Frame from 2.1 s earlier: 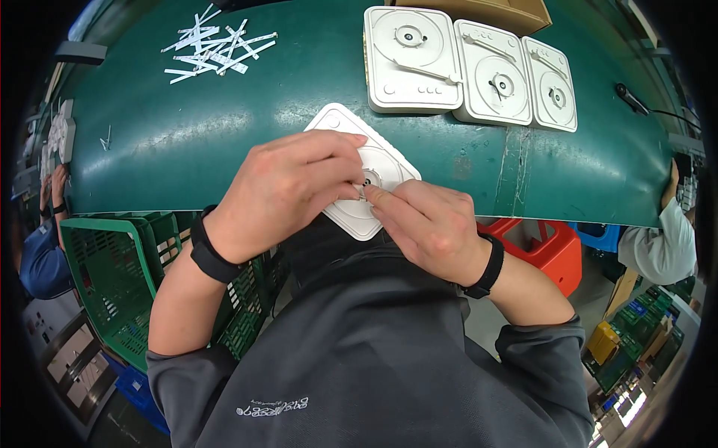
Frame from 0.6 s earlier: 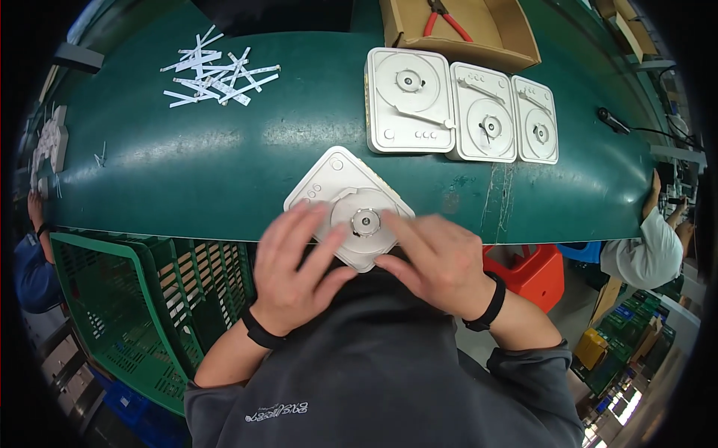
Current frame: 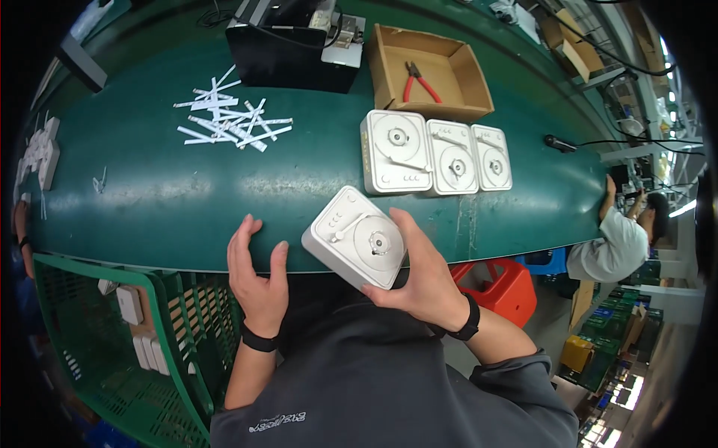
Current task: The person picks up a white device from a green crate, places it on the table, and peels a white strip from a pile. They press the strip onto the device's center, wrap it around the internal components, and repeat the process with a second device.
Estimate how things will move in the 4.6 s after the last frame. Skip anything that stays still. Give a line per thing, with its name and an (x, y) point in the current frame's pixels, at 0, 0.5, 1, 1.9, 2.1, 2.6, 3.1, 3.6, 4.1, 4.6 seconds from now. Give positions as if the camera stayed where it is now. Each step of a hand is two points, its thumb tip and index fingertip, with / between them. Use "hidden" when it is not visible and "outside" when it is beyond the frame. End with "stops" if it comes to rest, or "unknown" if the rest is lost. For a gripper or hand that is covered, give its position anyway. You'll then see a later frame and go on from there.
white turntable-style device: (356, 240) (406, 184) (394, 212) (417, 253) (413, 276) (399, 287) (408, 262) (369, 244) (390, 218) (563, 127)
left hand: (278, 246)/(249, 217) (266, 251)/(240, 223) (408, 317)/(384, 204) (419, 334)/(400, 222) (330, 238)/(395, 216) (303, 214)/(370, 209) (389, 336)/(360, 205) (301, 208)/(372, 192) (341, 272)/(360, 184) (445, 266)/(421, 163)
right hand: (366, 288)/(395, 207) (423, 263)/(448, 154) (423, 312)/(415, 180) (426, 286)/(408, 206) (427, 296)/(406, 213) (416, 288)/(395, 223) (404, 263)/(380, 210) (401, 268)/(392, 212) (407, 282)/(431, 172) (489, 217)/(521, 132)

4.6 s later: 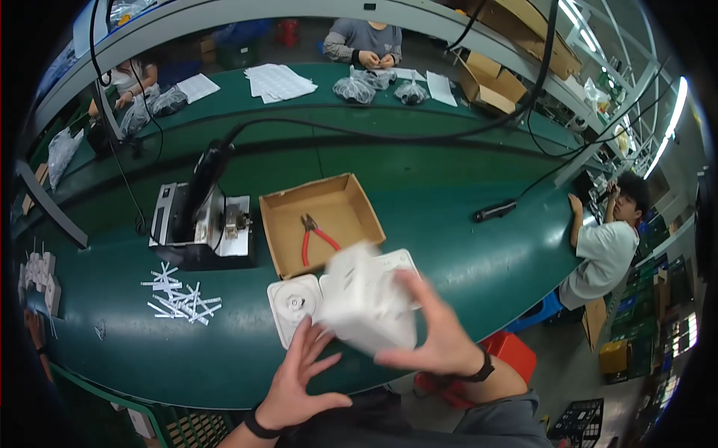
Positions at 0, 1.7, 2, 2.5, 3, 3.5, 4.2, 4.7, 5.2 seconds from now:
white turntable-style device: (367, 300) (308, 271) stops
white turntable-style device: (296, 309) (258, 364) (270, 351) (281, 364) (272, 367) (272, 367) (272, 367) (272, 367) (260, 357)
thin white strip: hidden hidden hidden (209, 300) (272, 368) (287, 387) (302, 405) (313, 411) (291, 351)
left hand: (345, 404)/(313, 325) (269, 385)/(232, 361) (297, 375)/(258, 348) (292, 389)/(276, 356) (261, 380)/(257, 370) (283, 395)/(279, 385) (295, 412)/(294, 409) (293, 404)/(284, 396) (266, 384)/(259, 369)
right hand: (378, 357)/(396, 267) (251, 347)/(251, 334) (221, 309)/(219, 300) (213, 304)/(216, 297) (292, 377)/(284, 371) (296, 393)/(292, 386) (308, 407)/(303, 400) (321, 409)/(318, 405) (297, 354)/(297, 350)

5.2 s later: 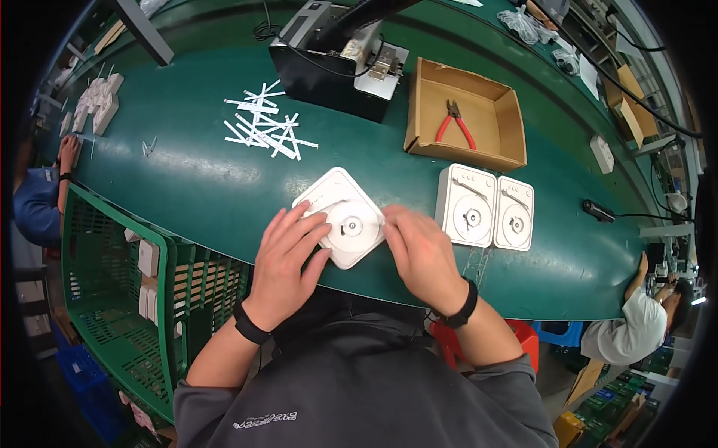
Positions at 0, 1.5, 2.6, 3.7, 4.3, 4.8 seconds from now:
white turntable-style device: (340, 217) (337, 231) (341, 233) (345, 232) (341, 235) (341, 237)
thin white strip: (379, 225) (351, 249) (352, 249) (353, 253) (343, 245) (344, 257)
left hand: (325, 252)/(329, 231) (340, 252)/(340, 246) (343, 252)/(341, 251) (346, 254)/(342, 253) (333, 257)/(330, 251) (332, 260)/(328, 254)
right hand: (385, 231)/(387, 227) (361, 249)/(359, 240) (365, 251)/(360, 242) (365, 258)/(353, 248) (360, 242)/(353, 233) (355, 264)/(351, 257)

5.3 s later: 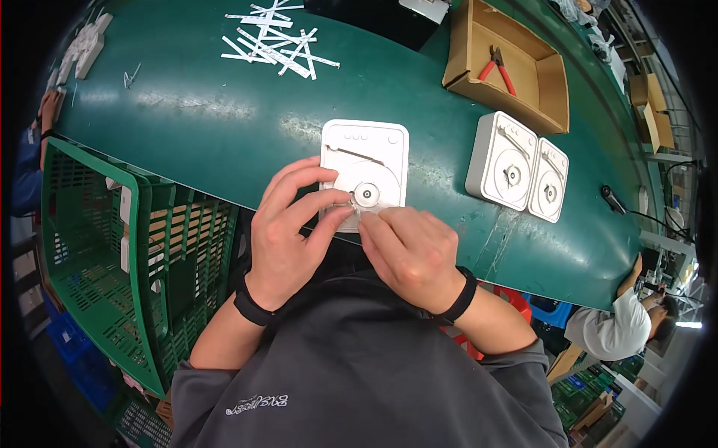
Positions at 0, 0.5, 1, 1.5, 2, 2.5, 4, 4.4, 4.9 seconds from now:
thin white strip: (360, 209) (357, 209) (364, 210) (384, 205) (387, 202) (392, 188) (362, 191) (371, 208) (372, 208)
left hand: (341, 210)/(341, 198) (338, 207)/(343, 193) (340, 201)/(347, 188) (346, 198)/(348, 186) (349, 204)/(348, 192) (359, 208)/(346, 196) (350, 189)/(345, 174) (349, 187)/(345, 180) (346, 201)/(341, 188)
right hand: (367, 229)/(368, 221) (364, 227)/(363, 216) (378, 218)/(378, 211) (413, 208)/(412, 199) (415, 192)/(408, 184) (403, 178)/(401, 161) (371, 184)/(350, 162) (391, 191)/(392, 174) (388, 198)/(392, 189)

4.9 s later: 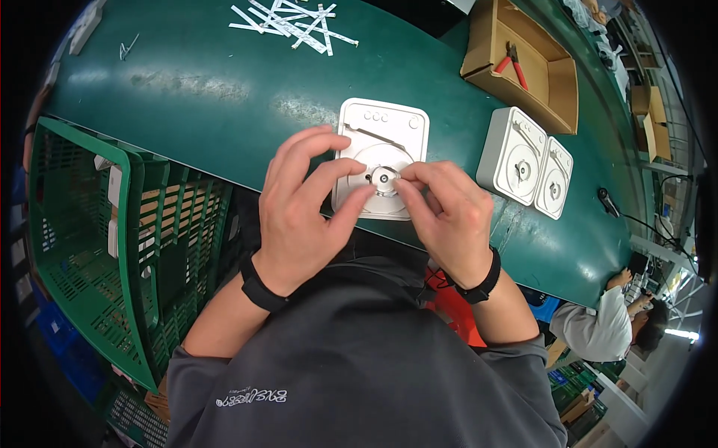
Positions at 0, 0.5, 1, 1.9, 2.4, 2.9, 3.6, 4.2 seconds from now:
thin white strip: (386, 193) (387, 192) (398, 168) (379, 197) (381, 195) (387, 196) (407, 174) (406, 178)
left hand: (358, 183)/(356, 169) (364, 195)/(361, 180) (362, 195)/(362, 182) (352, 195)/(355, 184) (350, 192)/(357, 180) (353, 197)/(360, 184) (370, 193)/(358, 189) (377, 193)/(360, 189)
right hand: (402, 183)/(407, 174) (403, 182)/(409, 183) (401, 190)/(407, 185) (399, 215)/(395, 199) (400, 208)/(400, 196) (405, 207)/(405, 193) (435, 176)/(447, 160) (421, 163)/(429, 160)

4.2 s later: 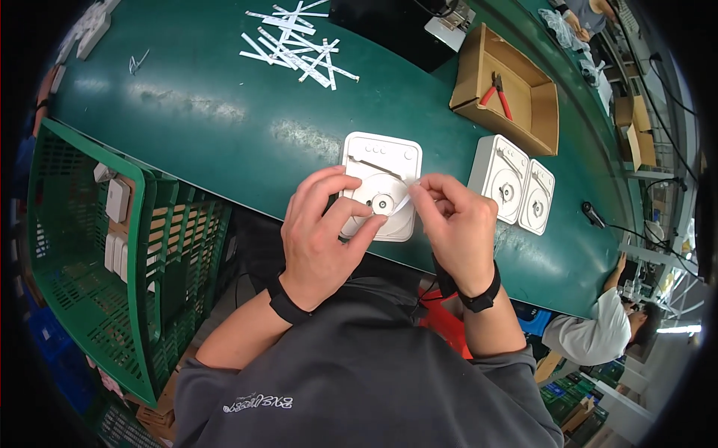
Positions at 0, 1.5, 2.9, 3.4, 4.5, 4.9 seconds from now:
thin white strip: (401, 204) (387, 195) (376, 211) (375, 212) stops
left hand: (374, 217)/(360, 214) (376, 215)/(366, 185) (348, 209)/(355, 198) (348, 204)/(354, 194) (345, 212)/(359, 197) (348, 222)/(365, 200)
right hand: (414, 189)/(421, 186) (399, 197)/(397, 187) (392, 202)/(379, 190) (391, 204)/(379, 190) (397, 212)/(378, 191) (385, 211)/(378, 195)

